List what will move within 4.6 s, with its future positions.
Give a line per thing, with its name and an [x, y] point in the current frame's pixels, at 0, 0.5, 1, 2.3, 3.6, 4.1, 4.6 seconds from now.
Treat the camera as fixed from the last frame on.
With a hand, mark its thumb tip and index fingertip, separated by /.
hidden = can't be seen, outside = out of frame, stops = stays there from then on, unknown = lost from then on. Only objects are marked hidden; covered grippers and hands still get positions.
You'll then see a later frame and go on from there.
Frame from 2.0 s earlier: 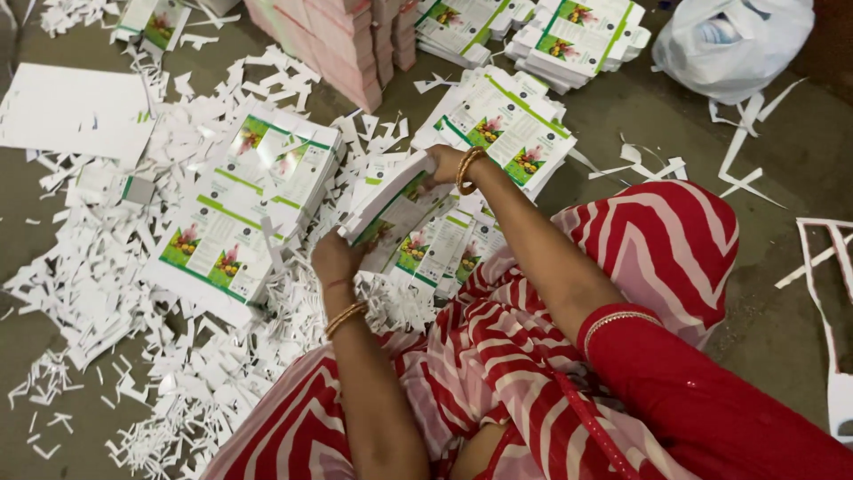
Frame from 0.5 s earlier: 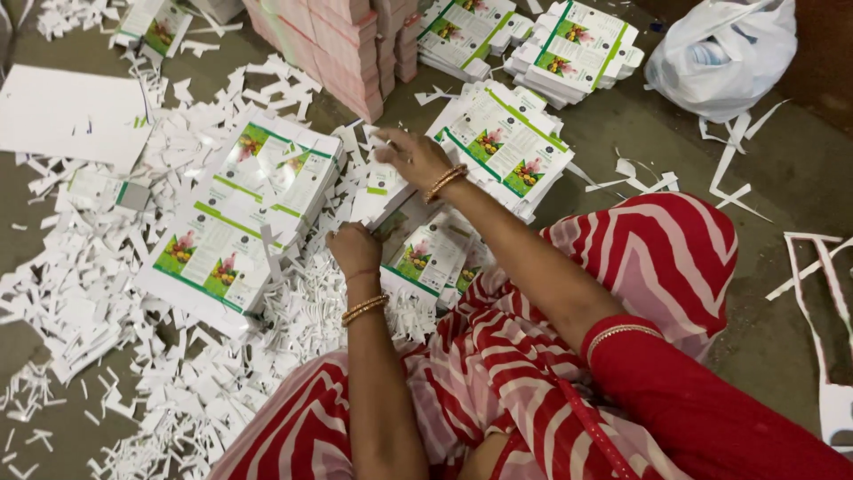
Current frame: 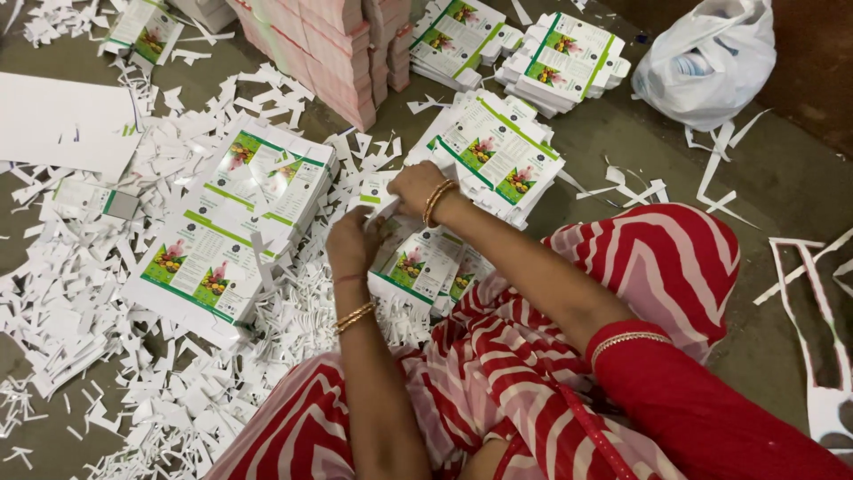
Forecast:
stack of green-and-white carton blanks: [377, 213] [374, 209] [373, 210] [392, 218] [387, 225] [387, 225] [413, 253]
bunch of white paper offcuts: hidden hidden hidden hidden hidden [391, 170] [481, 80]
left hand: [384, 221]/[371, 208] [375, 210]/[370, 223] [379, 214]/[373, 223] [433, 217]/[426, 218] [420, 219]/[413, 220] [418, 222]/[411, 226] [391, 241]/[377, 237]
right hand: [400, 207]/[398, 195] [395, 217]/[404, 205] [386, 205]/[400, 198] [524, 107]/[513, 107] [448, 129]/[444, 148] [412, 146]/[411, 154] [472, 104]/[457, 120]

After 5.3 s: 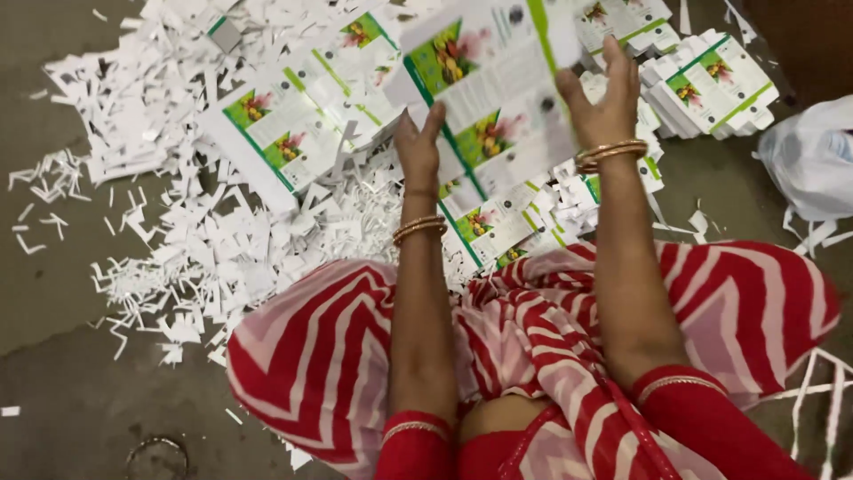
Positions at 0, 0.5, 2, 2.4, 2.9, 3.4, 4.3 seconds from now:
stack of green-and-white carton blanks: [490, 93] [497, 86] [597, 130] [635, 125] [666, 67] [716, 33] outside
left hand: [442, 106]/[430, 100] [444, 109]/[444, 95] [516, 129]/[517, 137] [491, 184]/[483, 187] [506, 154]/[509, 157] [513, 201]/[504, 172] [512, 203]/[502, 177]
right hand: [557, 78]/[607, 39] [581, 108]/[599, 92] [601, 184]/[596, 179] [624, 164]/[617, 171] [647, 123]/[638, 126] [702, 70]/[695, 79] [611, 22]/[628, 39]

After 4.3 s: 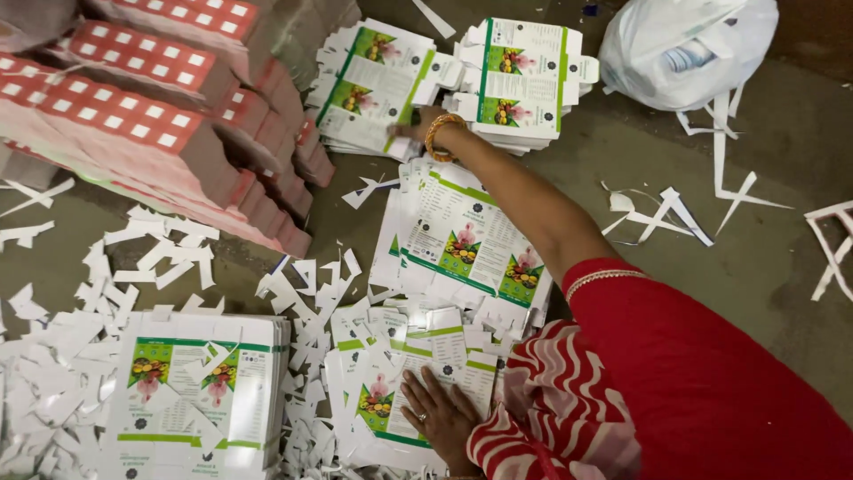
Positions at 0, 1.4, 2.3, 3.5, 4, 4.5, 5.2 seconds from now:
single green-and-white carton blank: [413, 380] [439, 353] [373, 271] [362, 300] [375, 300] [378, 272] [374, 222]
left hand: [453, 387]/[422, 370] [409, 380]/[361, 387] [376, 410]/[383, 397] [356, 392]/[363, 388] [304, 466]/[290, 425] outside/[297, 466] [443, 354]/[442, 333]
right hand: [392, 125]/[421, 115] [489, 349]/[499, 345] [476, 294]/[466, 278] [474, 303]/[466, 286] [481, 294]/[472, 279] [485, 268]/[489, 264] [497, 279]/[490, 252]

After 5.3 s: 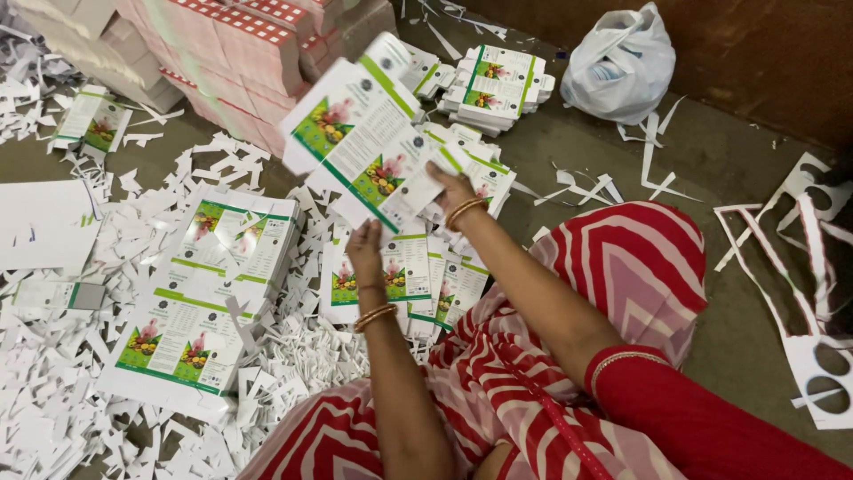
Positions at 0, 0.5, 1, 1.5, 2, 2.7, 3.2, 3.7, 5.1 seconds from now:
single green-and-white carton blank: [360, 144] [352, 168] [345, 181] [345, 180] [329, 179] [263, 164] [287, 165] [301, 176] outside
left hand: [376, 221]/[378, 217] [341, 243]/[339, 240] [309, 242]/[310, 237] [305, 243]/[301, 232] [312, 243]/[298, 229] [275, 260]/[275, 254] [278, 259]/[278, 254] [383, 315]/[370, 292] [446, 175]/[429, 176]
right hand: [429, 166]/[428, 162] [421, 208]/[420, 208] [419, 219]/[427, 221] [417, 218]/[424, 219] [407, 215]/[412, 216] [374, 178]/[371, 177] [383, 165]/[379, 160] [376, 157]/[373, 163] outside

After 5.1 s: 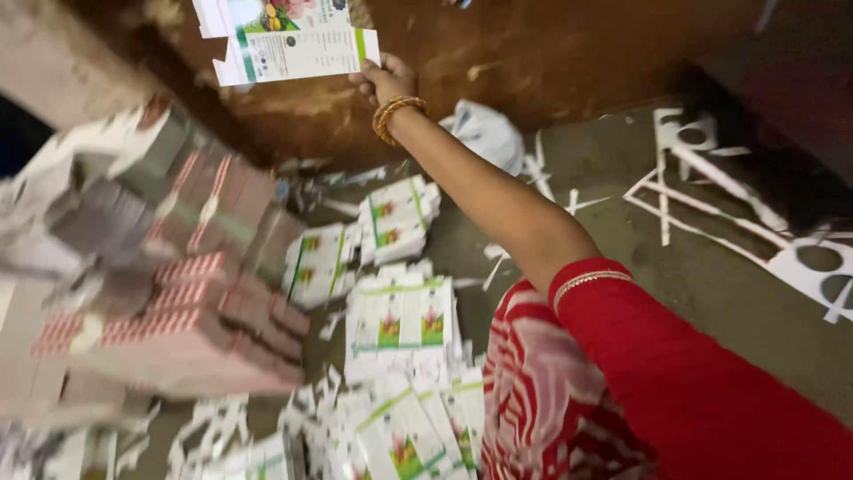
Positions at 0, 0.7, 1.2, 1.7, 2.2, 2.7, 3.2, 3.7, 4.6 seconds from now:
stack of green-and-white carton blanks: [397, 437] [397, 437] [397, 437] [397, 437] [397, 437] [352, 430] [361, 426] [365, 444] [323, 424]
left hand: [367, 308]/[356, 316] [355, 301]/[344, 304] [352, 302]/[342, 304] [363, 277]/[352, 281] [364, 443]/[355, 447] [372, 472]/outside [369, 468]/[367, 475] [363, 474]/outside outside

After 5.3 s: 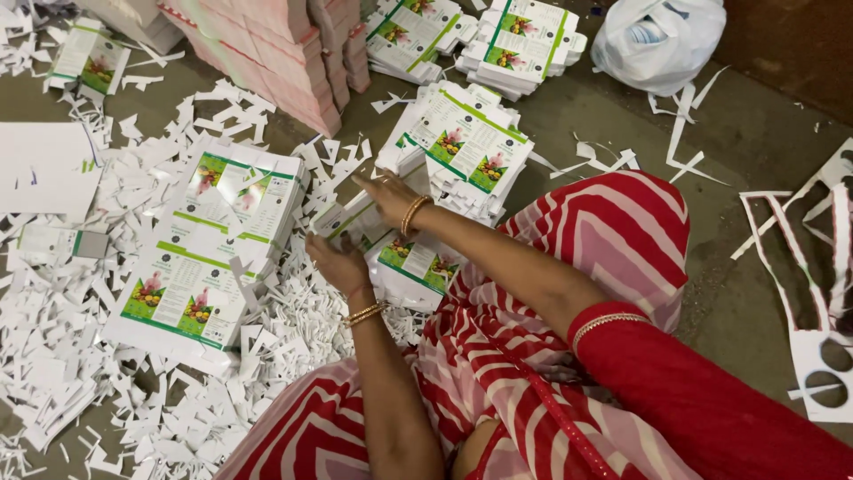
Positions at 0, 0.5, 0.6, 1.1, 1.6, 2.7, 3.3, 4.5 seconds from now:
stack of green-and-white carton blanks: [369, 207] [375, 210] [375, 208] [377, 213] [377, 217] [353, 164] [303, 187] [383, 206]
left hand: [349, 234]/[326, 231] [346, 238]/[326, 230] [344, 238]/[326, 228] [347, 239]/[334, 234] [346, 239]/[333, 234] [321, 226]/[319, 218] [295, 224]/[303, 242] [351, 236]/[347, 235]
right hand: [380, 207]/[354, 171] [410, 150]/[391, 133] [412, 155]/[393, 132] [404, 167]/[395, 157] [401, 168]/[403, 169] [393, 148]/[399, 151] [350, 173]/[377, 188] [363, 218]/[348, 198]

